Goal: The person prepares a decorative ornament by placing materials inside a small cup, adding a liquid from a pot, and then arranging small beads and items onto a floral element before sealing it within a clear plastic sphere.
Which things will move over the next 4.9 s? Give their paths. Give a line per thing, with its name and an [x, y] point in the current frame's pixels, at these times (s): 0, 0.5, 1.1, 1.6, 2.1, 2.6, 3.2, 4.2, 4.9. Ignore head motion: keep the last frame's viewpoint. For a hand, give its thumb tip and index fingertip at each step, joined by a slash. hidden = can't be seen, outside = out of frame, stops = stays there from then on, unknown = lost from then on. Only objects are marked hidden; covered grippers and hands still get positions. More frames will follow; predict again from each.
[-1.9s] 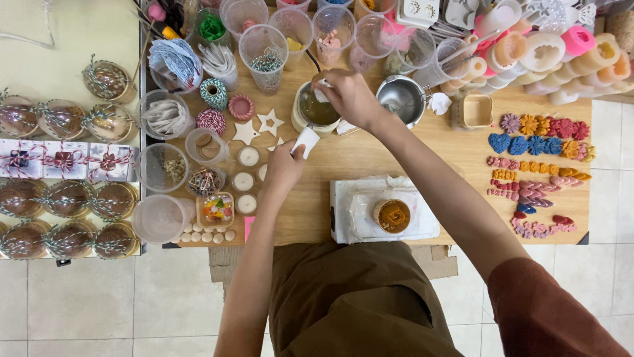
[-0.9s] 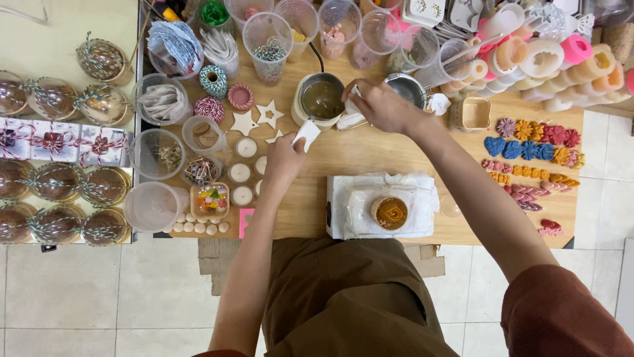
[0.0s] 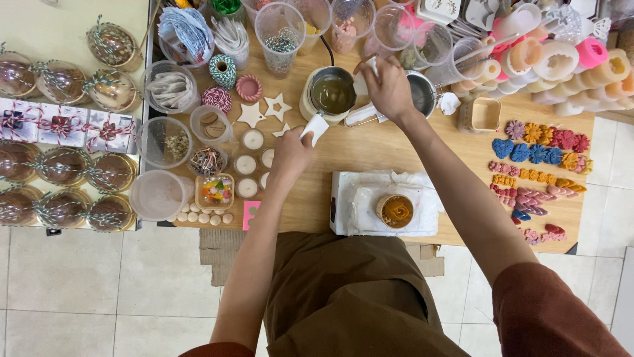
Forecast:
white folded tissue: [363, 79] [356, 76] [359, 78] [359, 79] [348, 85] [356, 75] [348, 73] [350, 74] [353, 86]
left hand: [310, 133]/[308, 135] [310, 132]/[307, 137] [311, 134]/[304, 137] [315, 136]/[309, 122] [307, 134]/[305, 131] stops
right hand: [360, 72]/[355, 75] [354, 68]/[351, 71] [353, 74]/[354, 77] [354, 73]/[351, 76] [353, 73]/[350, 74] [350, 74]/[348, 77] [344, 77]/[344, 72] [344, 77]/[345, 75] [356, 73]/[351, 75]

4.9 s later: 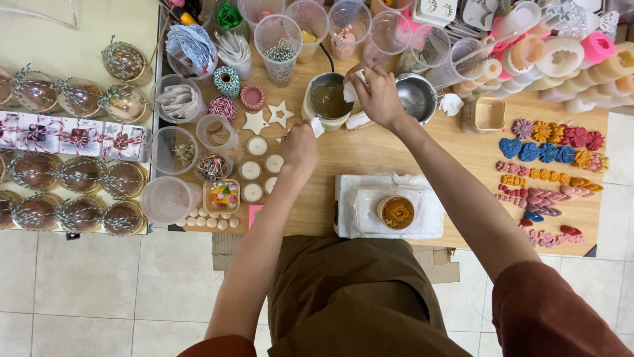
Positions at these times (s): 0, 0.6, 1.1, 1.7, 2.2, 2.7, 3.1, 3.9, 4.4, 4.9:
white folded tissue: [352, 89] [353, 96] [351, 102] [351, 105] [359, 105] [362, 98] [355, 98] [355, 94] [355, 88] [347, 92]
yellow stirring stick: hidden hidden [334, 102] [333, 99] [339, 104] [342, 90] [337, 97] [336, 87] [339, 86] hidden
left hand: [308, 147]/[307, 133] [306, 139]/[307, 130] [307, 139]/[306, 131] [305, 136]/[306, 132] [307, 134]/[307, 130] [308, 136]/[306, 129] [308, 133]/[308, 129] stops
right hand: [354, 77]/[350, 79] [355, 102]/[346, 93] [348, 107]/[344, 99] [355, 108]/[343, 97] [356, 109]/[349, 100] [359, 96]/[356, 92] [351, 101]/[350, 96] [352, 92]/[350, 90] [351, 83]/[350, 80] [343, 82]/[341, 80]

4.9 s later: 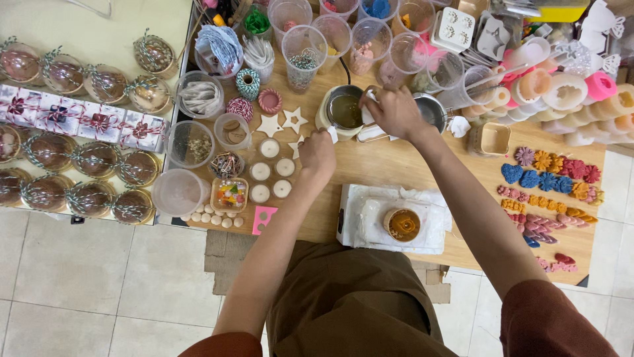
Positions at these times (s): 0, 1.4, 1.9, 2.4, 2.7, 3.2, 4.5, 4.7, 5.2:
white folded tissue: [369, 109] [364, 111] [371, 106] [367, 102] [379, 99] [393, 103] [380, 151] stops
left hand: [323, 141]/[321, 138] [321, 146]/[322, 142] [321, 148]/[321, 140] [321, 149]/[321, 138] [321, 148]/[320, 136] [336, 147]/[320, 118] unknown
right hand: [366, 99]/[364, 98] [367, 100]/[363, 101] [370, 95]/[365, 98] [364, 95]/[362, 94] [372, 95]/[374, 78] [381, 104]/[404, 66] [389, 164]/[397, 144] [404, 173]/[411, 152] [405, 204]/[405, 181]

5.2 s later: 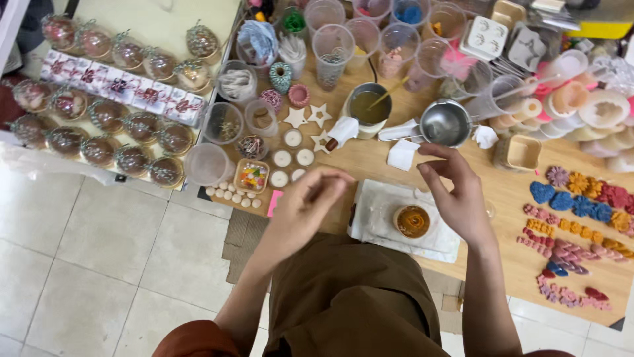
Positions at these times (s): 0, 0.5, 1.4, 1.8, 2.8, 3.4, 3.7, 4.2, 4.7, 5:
dried white flower sprig: hidden hidden [227, 92] [355, 153] [426, 190] [440, 192] [433, 190] [430, 192] [433, 192] [421, 204]
left hand: [337, 186]/[345, 185] [222, 107]/[217, 107] [216, 88]/[214, 90] [324, 147]/[333, 146] [410, 186]/[415, 177] [395, 189]/[399, 180] [402, 200]/[405, 188] [403, 203]/[405, 192] [404, 201]/[407, 191] [411, 189]/[409, 185]
right hand: [421, 172]/[423, 151] [354, 182]/[348, 169] [361, 184]/[353, 173] [372, 181]/[382, 148] [437, 202]/[442, 191] [452, 201]/[460, 195] [437, 195]/[446, 191] [442, 189]/[439, 190] [455, 189]/[448, 190] [429, 214]/[436, 198]

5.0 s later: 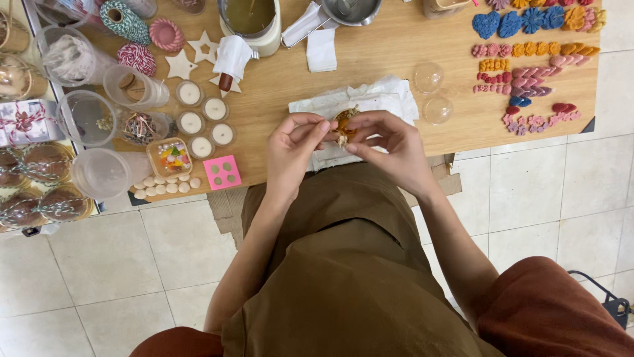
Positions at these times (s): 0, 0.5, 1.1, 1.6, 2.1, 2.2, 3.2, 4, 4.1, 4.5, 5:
dried white flower sprig: [343, 137] [356, 111] [357, 110] [358, 111] [360, 114] stops
left hand: [324, 126]/[322, 121] [334, 120]/[335, 104] [339, 128]/[357, 99] [351, 137]/[346, 103] [349, 136]/[346, 118] [348, 138]/[346, 121] [346, 139]/[346, 124] [346, 140]/[347, 120] [345, 140]/[347, 118] [347, 139]/[346, 112] [348, 142]/[360, 111]
right hand: [355, 144]/[355, 121] [391, 124]/[393, 114] [378, 123]/[380, 112] [375, 124]/[377, 113] [369, 127]/[375, 109] [374, 129]/[377, 108] [370, 124]/[372, 107] [373, 129]/[371, 113] [372, 127]/[371, 112] [367, 128]/[367, 114] [369, 126]/[369, 109]

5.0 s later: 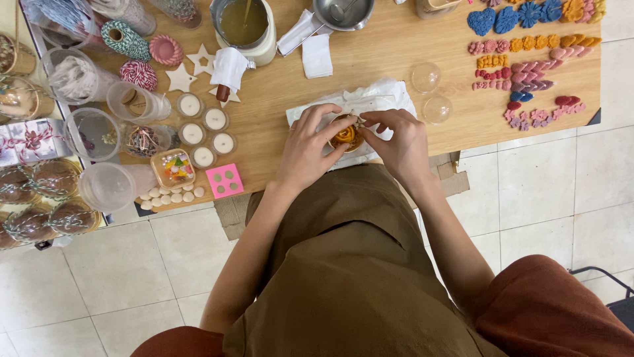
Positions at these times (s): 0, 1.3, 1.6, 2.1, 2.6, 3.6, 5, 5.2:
left hand: [344, 147]/[354, 117] [345, 153]/[344, 119] [345, 153]/[346, 123] [331, 161]/[324, 126] [57, 182]/[53, 175] [69, 151]/[69, 147] [40, 152]/[44, 146] [58, 148]/[45, 144]
right hand: [364, 131]/[363, 114] [365, 139]/[367, 119] [364, 139]/[366, 121] [366, 148]/[369, 127] [288, 148]/[283, 130] [268, 147]/[261, 136] [267, 153]/[260, 144] [264, 154]/[257, 145]

